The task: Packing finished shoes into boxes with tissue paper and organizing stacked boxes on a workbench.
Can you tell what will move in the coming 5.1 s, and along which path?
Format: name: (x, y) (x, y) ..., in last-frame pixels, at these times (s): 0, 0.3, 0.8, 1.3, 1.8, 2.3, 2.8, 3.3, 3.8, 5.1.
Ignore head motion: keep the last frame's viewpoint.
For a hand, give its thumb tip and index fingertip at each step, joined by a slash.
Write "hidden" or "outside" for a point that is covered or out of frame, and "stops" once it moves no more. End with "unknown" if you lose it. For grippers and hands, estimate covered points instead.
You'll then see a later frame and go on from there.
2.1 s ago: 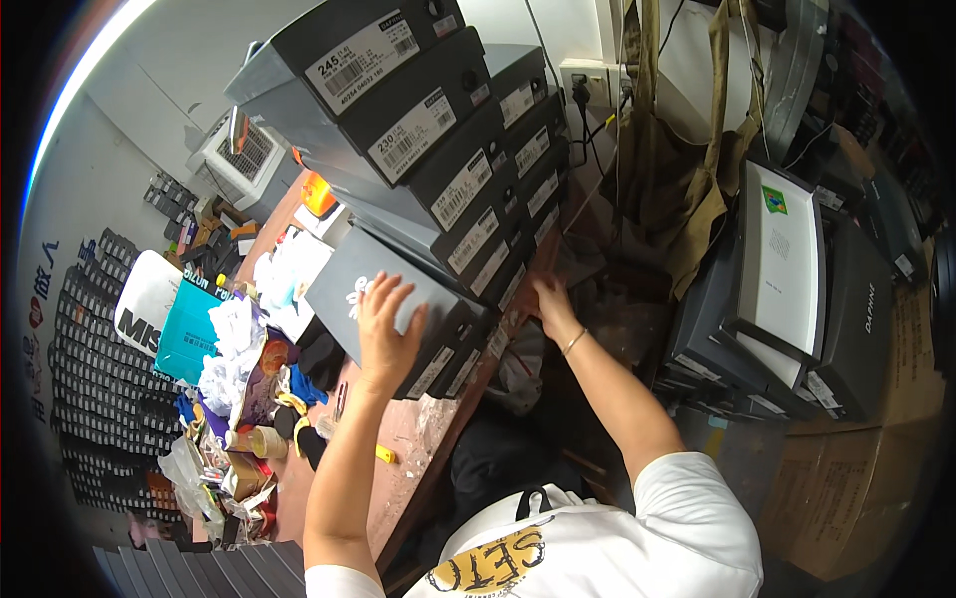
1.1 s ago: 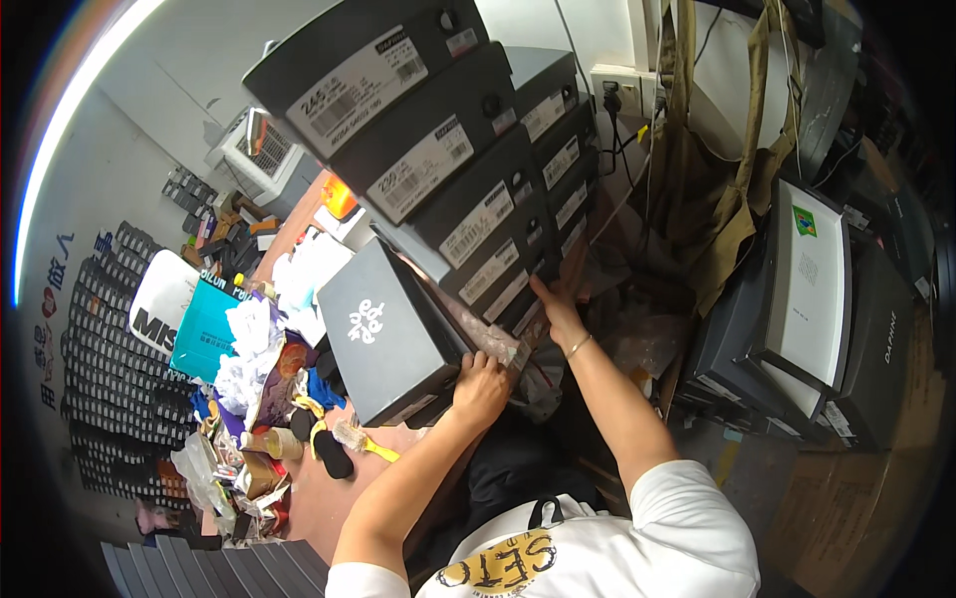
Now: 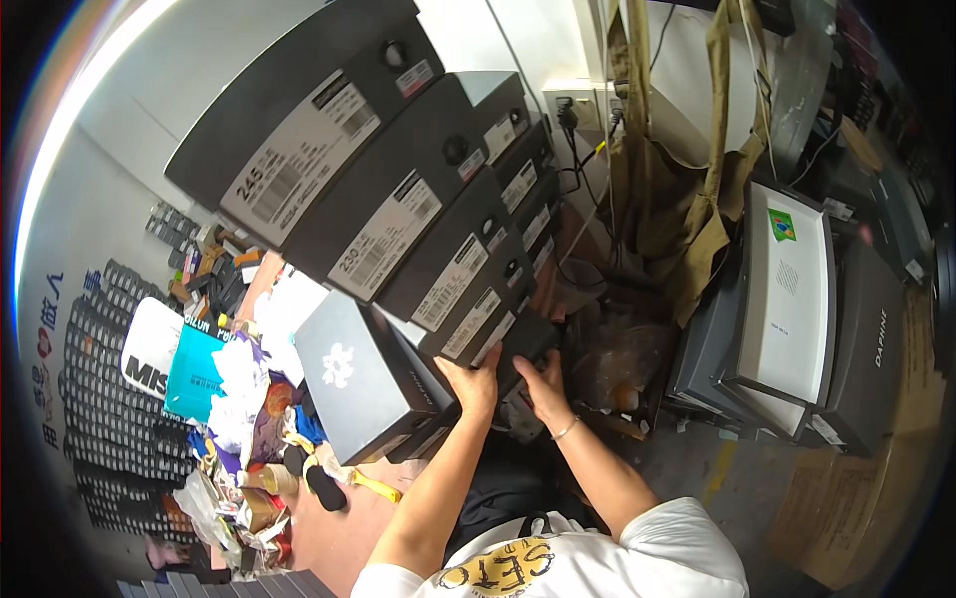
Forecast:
grey Daphne shoebox, size 245 label: (299, 132) (346, 118) (328, 160) (328, 160) (328, 160) (328, 160) (328, 160) (323, 156) (323, 162) (441, 513)
grey Daphne shoebox, size 230 label: (388, 209) (399, 203) (367, 234) stops
grey shoebox with white flower logo: (526, 344) (564, 383) (624, 468) (292, 415) (350, 362) (348, 359) (330, 364) stops
left hand: (494, 344)/(452, 331) (507, 351)/(459, 341) (506, 401)/(477, 381) (263, 412)/(250, 393) (348, 401)/(369, 389) (296, 384)/(300, 364) (256, 220)/(251, 223) (300, 189)/(262, 162) (321, 207)/(282, 164) (449, 572)/(489, 545)
right hand: (517, 359)/(531, 342) (590, 410)/(599, 382) (676, 493)/(701, 430) (408, 474)/(410, 424) (490, 396)/(488, 373) (450, 449)/(439, 423) (520, 305)/(516, 289) (462, 222)/(463, 199) (434, 233)/(447, 192) (429, 572)/(431, 533)

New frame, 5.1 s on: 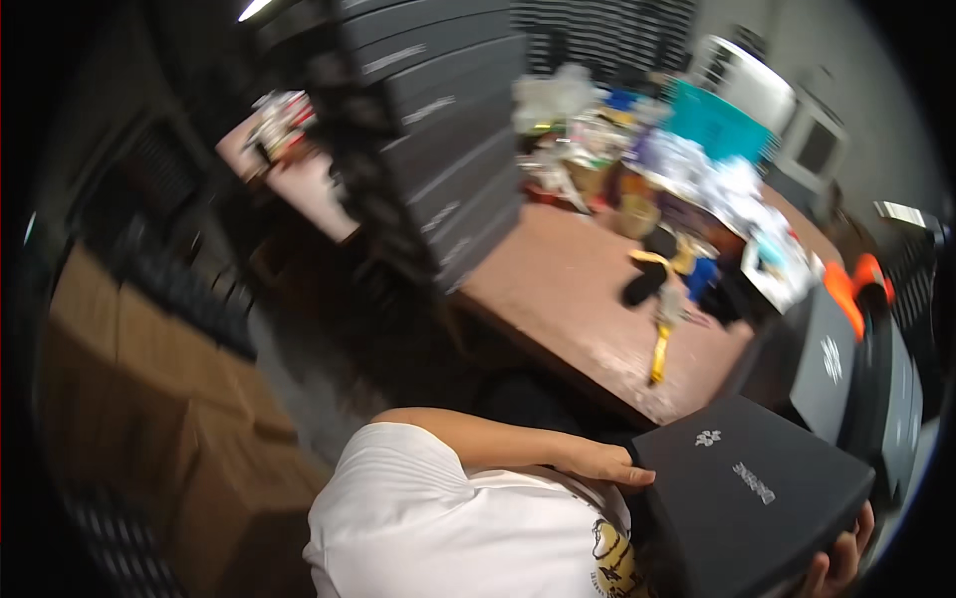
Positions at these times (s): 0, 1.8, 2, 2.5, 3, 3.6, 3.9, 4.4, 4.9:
grey Daphne shoebox, size 245 label: (747, 493) hidden hidden (658, 307) (658, 307) (658, 307) (564, 301) (548, 372) (564, 332)
grey shoebox with white flower logo: hidden (776, 473) (778, 473) (776, 472) (762, 545) (738, 566) (731, 395) (573, 288) (609, 287)
left hand: (650, 476)/(634, 490) (855, 458)/(888, 468) (847, 471)/(869, 482) (841, 474)/(864, 485) (836, 490)/(861, 505) (801, 312)/(819, 266) (528, 275)/(515, 268) (524, 284)/(548, 288) (541, 305)/(533, 311)
right hand: (818, 552)/(826, 543) (774, 490)/(787, 499) (778, 487)/(789, 499) (785, 486)/(789, 494) (737, 587)/(741, 587) outside (791, 503)/(826, 472) (654, 395)/(653, 380) (662, 290)/(658, 283)

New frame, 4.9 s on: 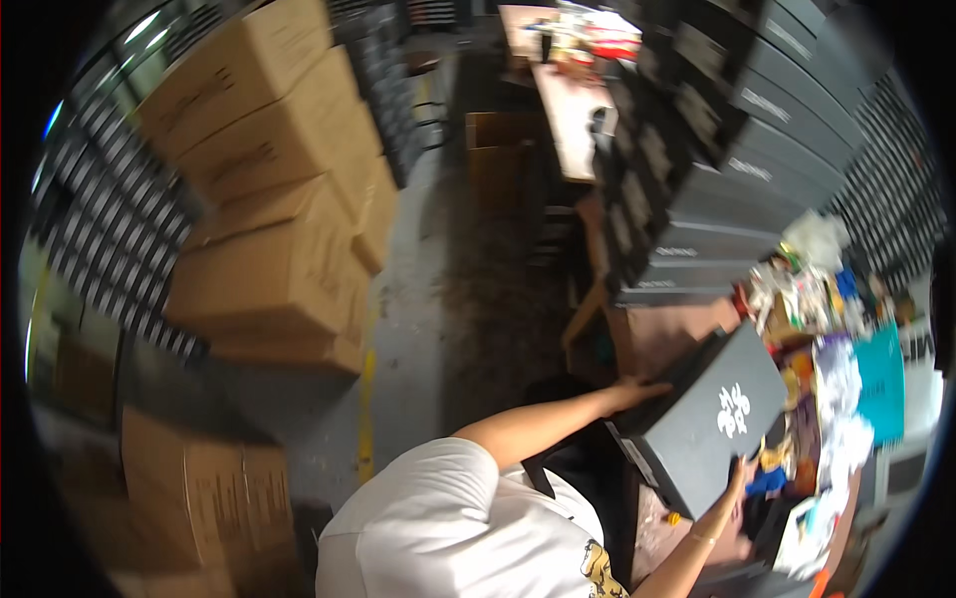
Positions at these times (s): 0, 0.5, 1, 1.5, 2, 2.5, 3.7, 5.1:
grey Daphne shoebox, size 245 label: (657, 419) (583, 396) (364, 322) (288, 252) (314, 179) stops
grey shoebox with white flower logo: (714, 422) (635, 427) (402, 301) (297, 197) (282, 170) hidden hidden (286, 174)
grey shoebox with white flower logo: outside outside outside outside outside outside outside (285, 488)
left hand: (668, 386)/(654, 380) (565, 411)/(560, 392) (382, 357)/(385, 340) (299, 261)/(305, 263) (313, 315)/(313, 322) (483, 449)/(494, 446) (724, 558)/(702, 560) unknown
right hand: (740, 465)/(741, 455) (668, 473)/(671, 449) (437, 302)/(436, 268) (301, 158)/(311, 163) (315, 199)/(283, 178) (322, 350)/(307, 368) outside (283, 414)/(292, 434)

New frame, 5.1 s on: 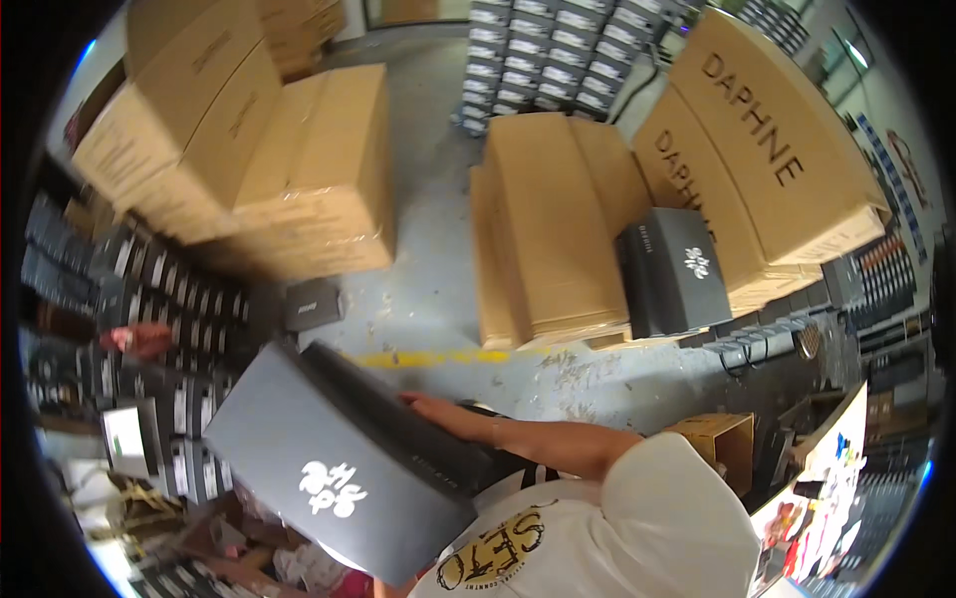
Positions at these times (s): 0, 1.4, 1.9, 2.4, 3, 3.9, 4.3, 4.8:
grey shoebox with white flower logo: (336, 471) (657, 223) (632, 217) (604, 226) (609, 213) hidden hidden hidden
grey shoebox with white flower logo: (391, 419) (601, 295) (578, 301) (578, 304) (585, 282) hidden hidden hidden
grey shoebox with white label: hidden (567, 316) (571, 338) (568, 319) (568, 306) hidden hidden hidden
right hand: (412, 404)/(395, 394) (637, 325)/(627, 334) (610, 343)/(585, 349) (616, 307)/(574, 330) (650, 382)/(641, 392) unknown

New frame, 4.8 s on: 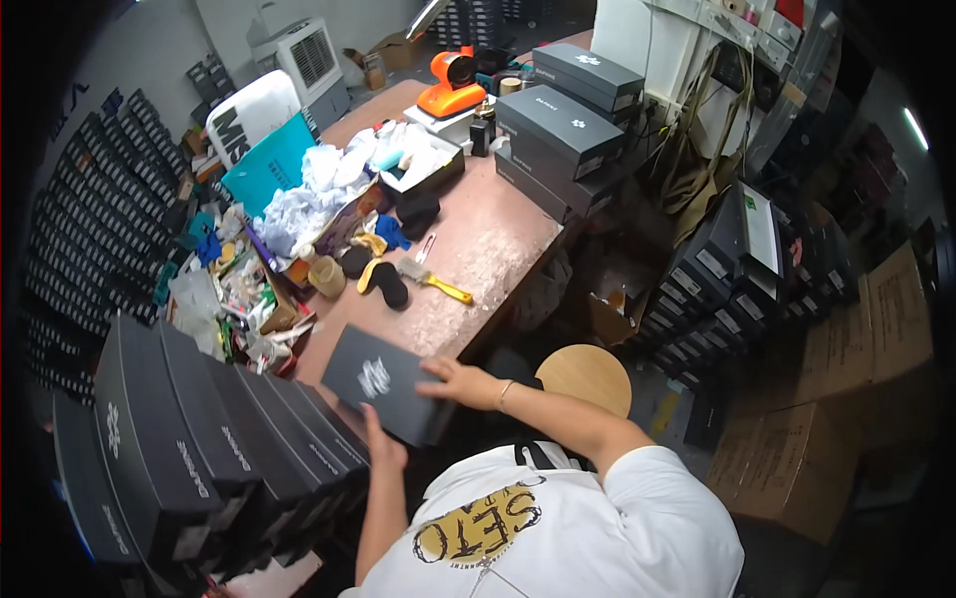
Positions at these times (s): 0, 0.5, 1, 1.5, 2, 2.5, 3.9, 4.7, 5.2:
grey shoebox with white label: (556, 172) (556, 172) (556, 172) (565, 178) (542, 173) (526, 161) stops
grey shoebox with white label: (545, 197) (545, 197) (545, 197) (563, 211) (545, 199) (525, 188) stops
grey shoebox base with tissue lining: (400, 407) (400, 408) (426, 301) stops
grey shoebox lid with white interior: (382, 381) (393, 390) (388, 361) (388, 361) (388, 361) (388, 361) (379, 374) (381, 386) (381, 386)
cream strap shoe: hidden hidden hidden hidden hidden hidden (416, 263) (466, 337) (467, 351)
white tissue paper wad: hidden hidden hidden hidden hidden hidden (388, 260) (419, 298) (447, 331)
left hand: (364, 405)/(379, 395) (390, 410)/(360, 416) (485, 173)/(457, 162) (521, 135)/(518, 144) (536, 182)/(547, 198) (381, 388)/(354, 397) (391, 335)/(369, 334) (462, 353)/(455, 345) (477, 362)/(453, 357)
right hand: (449, 392)/(420, 388) (628, 207)/(631, 221) (587, 201)/(593, 207) (575, 206)/(576, 212) (583, 215)/(579, 216) (488, 319)/(477, 322) (436, 253)/(415, 252) (518, 357)/(496, 357) (472, 344)/(458, 331)

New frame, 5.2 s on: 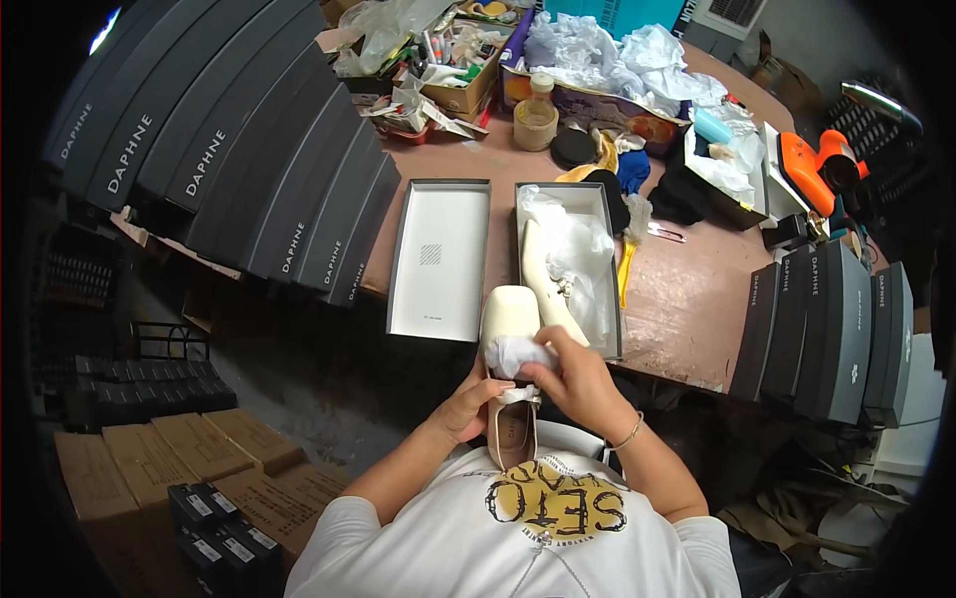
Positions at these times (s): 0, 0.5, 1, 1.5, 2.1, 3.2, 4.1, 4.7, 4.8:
cream strap shoe: (511, 377) (501, 373) (502, 375) (504, 373) (519, 377) (442, 240) (442, 240) (446, 227) (438, 237)
cream strap shoe: (544, 280) (544, 280) (544, 280) (544, 280) (544, 280) (525, 321) (537, 370) (591, 287) (565, 291)
white tissue paper wad: (515, 356) (496, 359) (494, 356) (500, 358) (517, 361) (437, 217) (437, 217) hidden hidden
left hand: (508, 383)/(511, 337) (496, 377)/(495, 336) (500, 374)/(500, 338) (505, 377)/(502, 339) (514, 381)/(514, 337) (514, 317)/(526, 295) (527, 384)/(518, 344) (495, 272)/(465, 230) (465, 259)/(439, 222)
right hand: (529, 369)/(542, 341) (502, 362)/(511, 351) (506, 360)/(518, 348) (521, 368)/(516, 345) (524, 365)/(528, 280) (575, 308)/(577, 292) (547, 350)/(551, 306) (571, 253)/(587, 205) (566, 241)/(575, 220)

